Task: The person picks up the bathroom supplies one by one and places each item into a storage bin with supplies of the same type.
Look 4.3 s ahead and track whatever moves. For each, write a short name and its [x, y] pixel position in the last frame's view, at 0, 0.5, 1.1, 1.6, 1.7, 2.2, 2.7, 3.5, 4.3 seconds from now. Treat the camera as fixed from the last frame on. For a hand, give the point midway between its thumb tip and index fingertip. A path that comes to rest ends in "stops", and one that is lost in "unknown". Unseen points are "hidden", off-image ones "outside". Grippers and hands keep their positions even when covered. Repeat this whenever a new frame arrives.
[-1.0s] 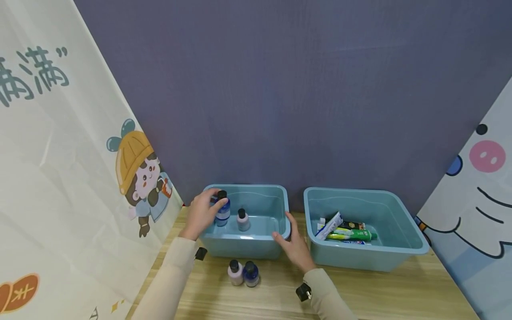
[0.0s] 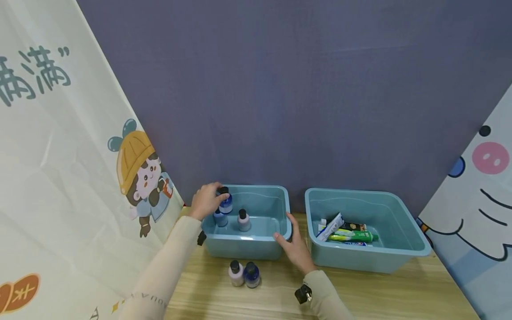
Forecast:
dark blue bottle with black cap: [225, 202] [227, 230] stops
left hand: [227, 192] [226, 192] [227, 209] [228, 216] [227, 216] [224, 222] [224, 235] [237, 263] [239, 267]

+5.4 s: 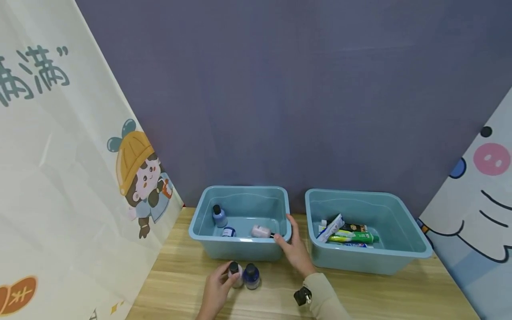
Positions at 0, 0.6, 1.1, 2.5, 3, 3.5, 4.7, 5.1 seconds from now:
pale pink bottle with black cap: [235, 274] [233, 268] [231, 262] [225, 253] [221, 249] [219, 246] [216, 227] [219, 222]
left hand: [239, 271] [235, 263] [233, 257] [226, 248] [223, 243] [220, 240] [218, 224] [221, 215]

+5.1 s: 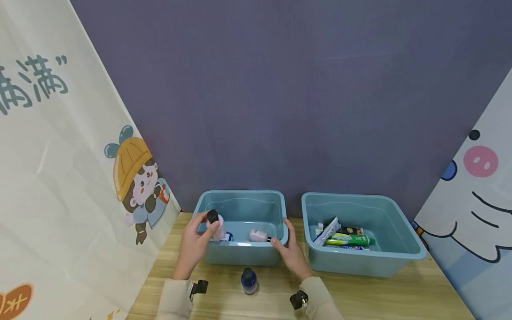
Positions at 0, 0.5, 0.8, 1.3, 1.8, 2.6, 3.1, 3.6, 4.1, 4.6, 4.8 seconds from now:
pale pink bottle with black cap: [216, 226] [220, 222] [221, 219] [220, 217] [224, 214] stops
left hand: [218, 219] [222, 216] [224, 213] [223, 210] [228, 208] [231, 210] [230, 208] stops

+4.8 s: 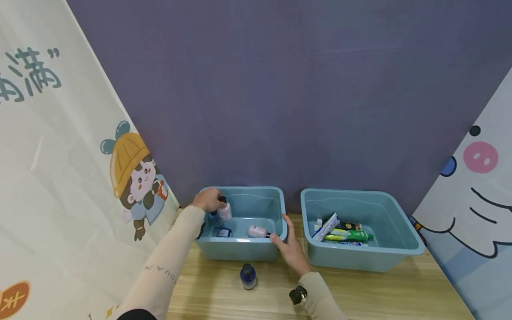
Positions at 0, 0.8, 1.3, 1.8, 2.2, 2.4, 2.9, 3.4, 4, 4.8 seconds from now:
pale pink bottle with black cap: [224, 209] [230, 222] stops
left hand: [225, 206] [221, 201] [223, 207] [222, 210] [220, 220] [222, 229] [236, 255] [252, 268] stops

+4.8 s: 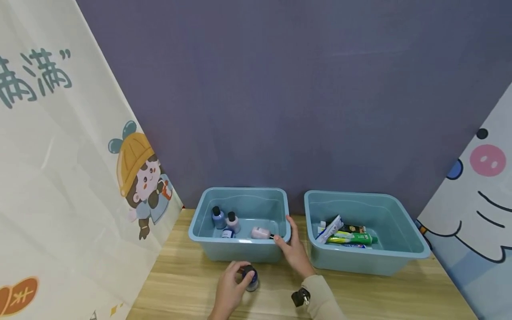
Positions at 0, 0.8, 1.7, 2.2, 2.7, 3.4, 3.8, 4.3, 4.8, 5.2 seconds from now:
dark blue bottle with black cap: [250, 278] [250, 278] [241, 266] [235, 260] [230, 256] [224, 248] [220, 238] [218, 227] [216, 219] [215, 214]
left hand: [255, 270] [254, 273] [243, 259] [237, 252] [231, 246] [225, 237] [220, 229] [218, 216] [217, 208] [218, 203]

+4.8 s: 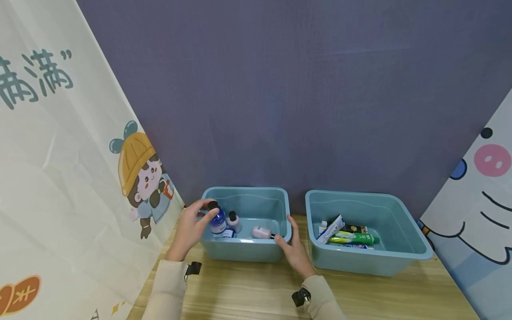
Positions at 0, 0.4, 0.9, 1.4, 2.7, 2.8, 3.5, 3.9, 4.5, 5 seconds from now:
dark blue bottle with black cap: [217, 219] [215, 214] [217, 210] [216, 212] [212, 216] [212, 217] [213, 221] [223, 232] stops
left hand: [217, 208] [218, 202] [219, 200] [218, 203] [213, 211] [213, 211] [213, 213] [208, 213] [213, 214] [213, 214]

